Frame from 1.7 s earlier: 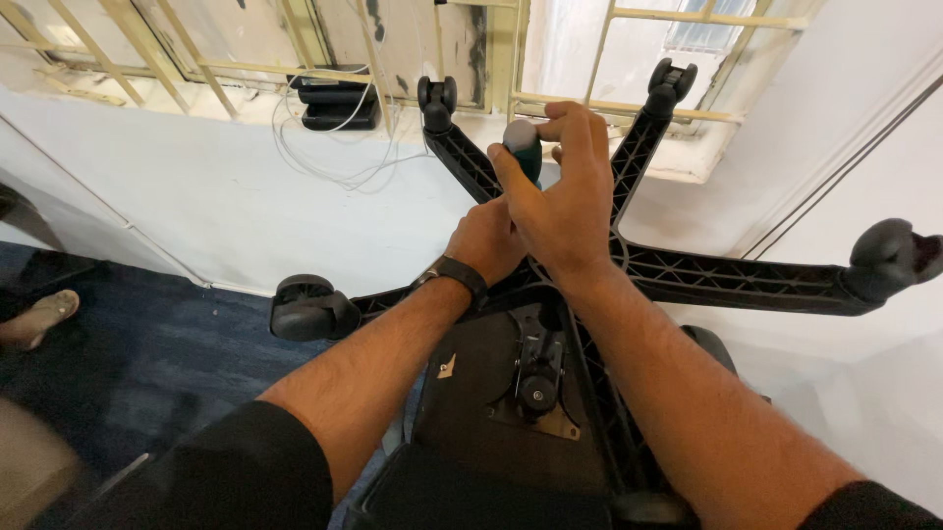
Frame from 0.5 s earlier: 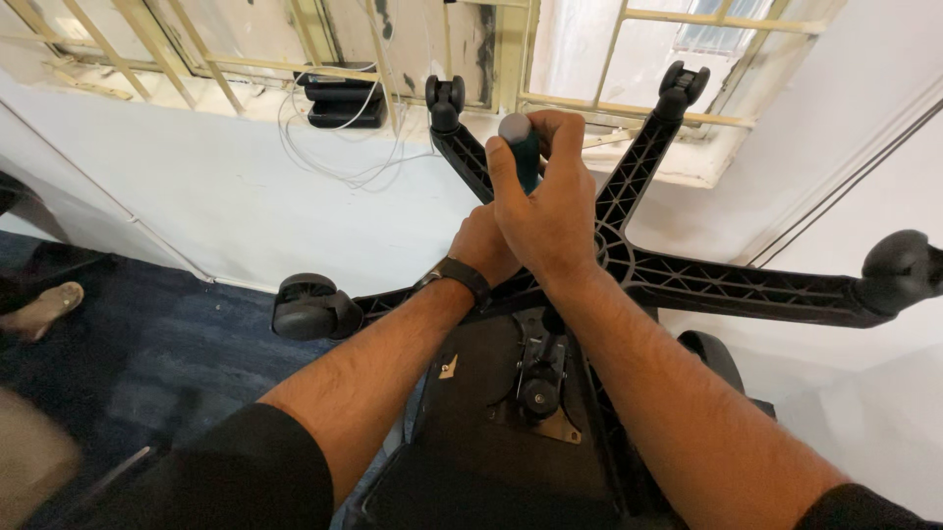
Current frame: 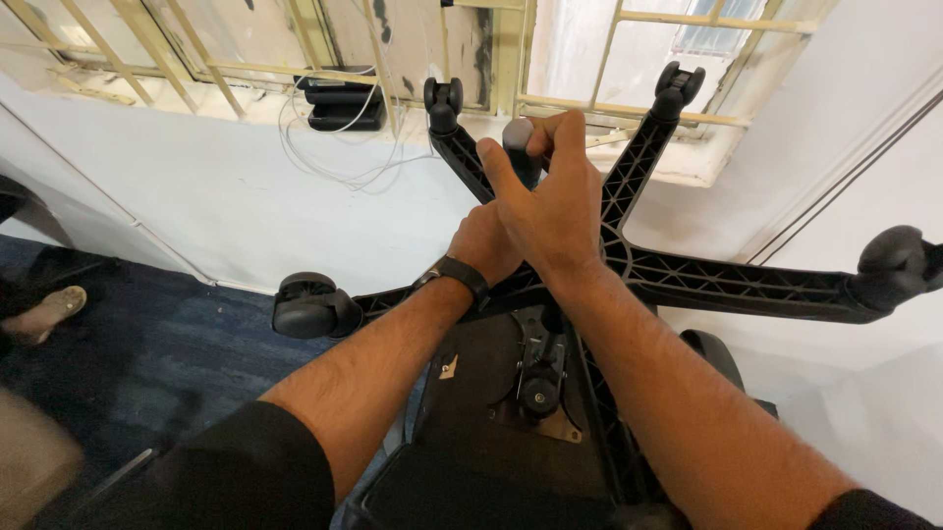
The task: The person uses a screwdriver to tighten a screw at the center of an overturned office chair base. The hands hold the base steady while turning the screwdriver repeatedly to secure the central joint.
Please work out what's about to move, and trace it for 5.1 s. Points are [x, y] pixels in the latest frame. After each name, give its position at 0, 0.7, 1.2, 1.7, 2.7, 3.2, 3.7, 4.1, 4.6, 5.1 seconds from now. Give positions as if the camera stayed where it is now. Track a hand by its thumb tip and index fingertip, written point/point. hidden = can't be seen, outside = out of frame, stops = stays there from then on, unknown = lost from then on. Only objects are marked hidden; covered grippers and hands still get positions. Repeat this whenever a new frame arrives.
teal and gray screwdriver: [522, 158] [534, 161] [511, 150] [502, 160] [517, 169] [551, 168] [553, 188] [536, 195] [528, 153] [561, 178]
right hand: [489, 149]/[537, 144] [505, 144]/[532, 141] [485, 142]/[488, 132] [464, 148]/[508, 130] [494, 153]/[494, 155] [527, 148]/[528, 155] [543, 155]/[535, 184] [520, 139]/[521, 171] [515, 152]/[516, 134] [520, 163]/[539, 149]

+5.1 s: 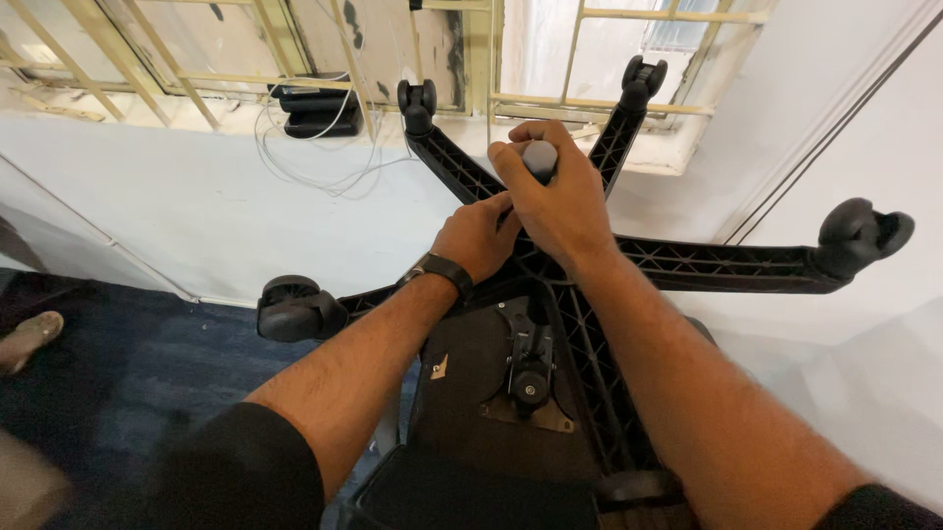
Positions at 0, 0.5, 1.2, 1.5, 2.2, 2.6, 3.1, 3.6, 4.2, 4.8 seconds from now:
teal and gray screwdriver: [538, 169] [475, 175] [495, 184] [479, 175] [537, 180] [548, 187] [564, 202] [558, 207] [548, 202] [548, 196]
left hand: [521, 214]/[519, 199] [516, 211]/[501, 223] [522, 215]/[517, 202] [524, 220]/[519, 196] [520, 225]/[512, 229] [530, 217]/[524, 214] [540, 223]/[519, 197] [534, 227]/[523, 212] [529, 222]/[524, 204] [526, 224]/[528, 208]
right hand: [497, 156]/[515, 142] [458, 226]/[498, 147] [457, 183]/[497, 152] [448, 179]/[468, 154] [495, 167]/[541, 149] [507, 180]/[550, 170] [545, 212]/[561, 172] [546, 222]/[563, 203] [529, 223]/[558, 211] [525, 212]/[559, 210]

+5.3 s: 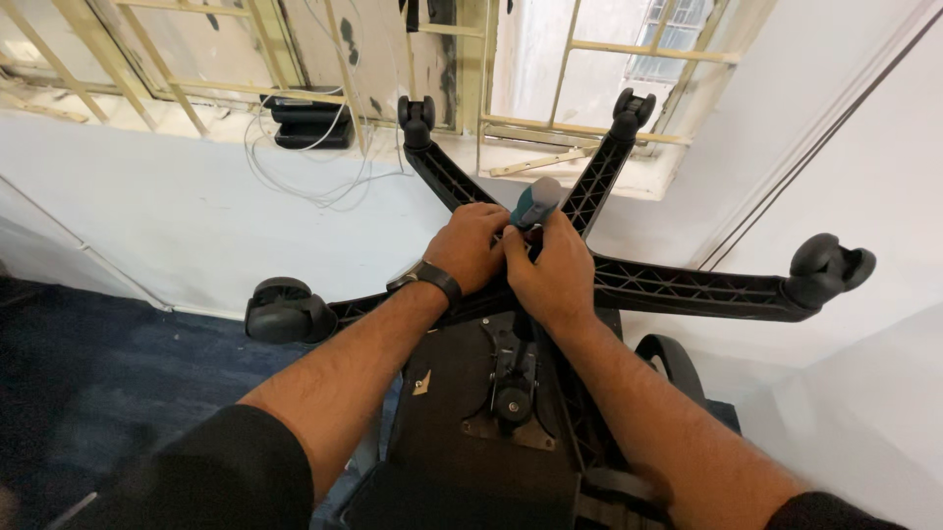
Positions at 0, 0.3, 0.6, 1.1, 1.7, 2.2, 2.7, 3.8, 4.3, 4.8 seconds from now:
right hand: [511, 231]/[527, 218] [509, 226]/[534, 221] [512, 224]/[528, 215] [509, 225]/[543, 222] [513, 225]/[534, 221] [507, 230]/[534, 223] [515, 226]/[533, 217] [515, 228]/[538, 221] [521, 228]/[543, 226] [527, 226]/[550, 219]

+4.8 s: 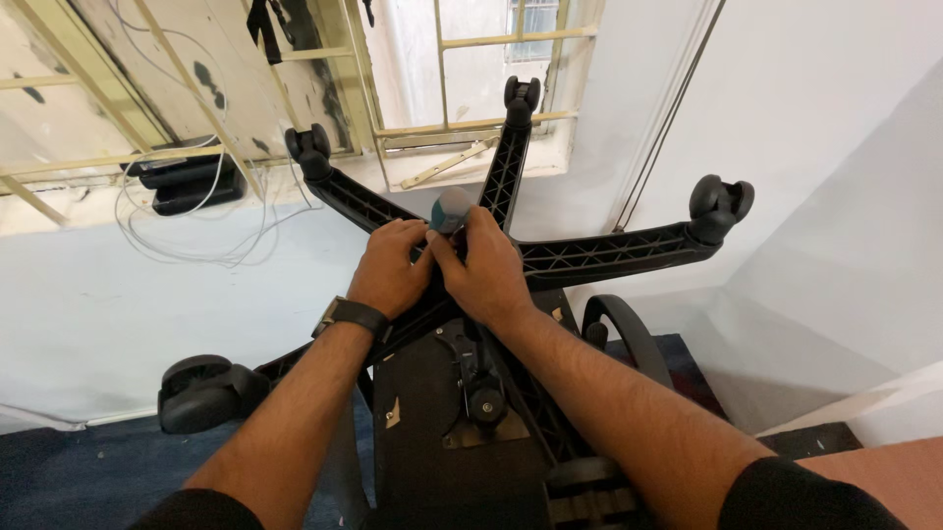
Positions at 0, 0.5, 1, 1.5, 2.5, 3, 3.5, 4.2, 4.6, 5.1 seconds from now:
left hand: [436, 243]/[437, 233] [437, 245]/[439, 234] [438, 247]/[441, 239] [441, 249]/[442, 241] [437, 245]/[445, 236] [438, 246]/[440, 234] [443, 249]/[444, 234] [443, 250]/[444, 236] [441, 249]/[443, 235] [438, 251]/[418, 221]

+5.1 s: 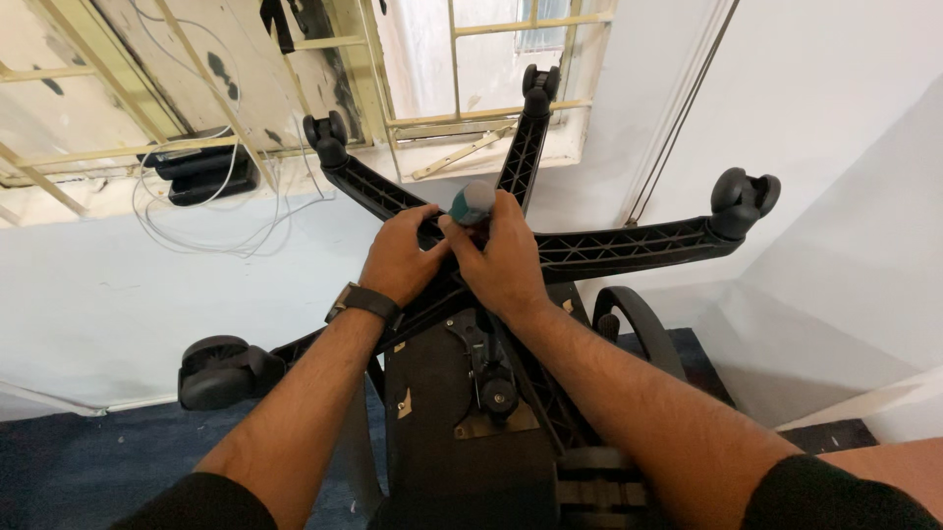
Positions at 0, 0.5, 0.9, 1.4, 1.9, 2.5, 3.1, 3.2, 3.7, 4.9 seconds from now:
teal and gray screwdriver: [467, 209] [459, 209] [456, 204] [425, 181] [447, 198] [434, 199] [431, 200] [424, 193] [435, 199] [428, 200]
left hand: [452, 237]/[432, 208] [458, 233]/[457, 224] [459, 229]/[457, 222] [451, 227]/[453, 221] [458, 235]/[446, 230] stops
right hand: [447, 225]/[474, 212] [445, 226]/[468, 213] [452, 227]/[467, 206] [429, 214]/[444, 178] [440, 223]/[454, 198] [435, 231]/[444, 194] [434, 231]/[443, 196] [435, 227]/[442, 193] [430, 230]/[453, 200] [433, 233]/[444, 195]

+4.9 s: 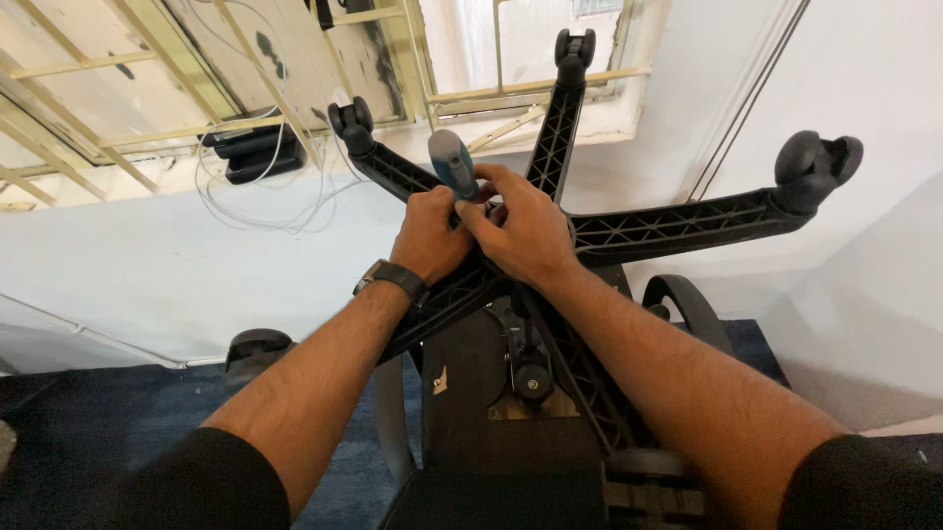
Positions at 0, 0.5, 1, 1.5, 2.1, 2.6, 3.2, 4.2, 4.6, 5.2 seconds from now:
teal and gray screwdriver: [457, 174] [472, 177] [484, 189] [462, 179] [480, 180] [469, 172] [468, 176] [469, 169] [468, 170] [469, 177]
right hand: [461, 208]/[474, 169] [463, 212]/[493, 159] [449, 207]/[489, 183] [468, 214]/[473, 182] [455, 208]/[494, 189] [462, 204]/[477, 176] [463, 209]/[481, 179] [461, 201]/[479, 187] [458, 200]/[476, 180] [458, 208]/[483, 176]

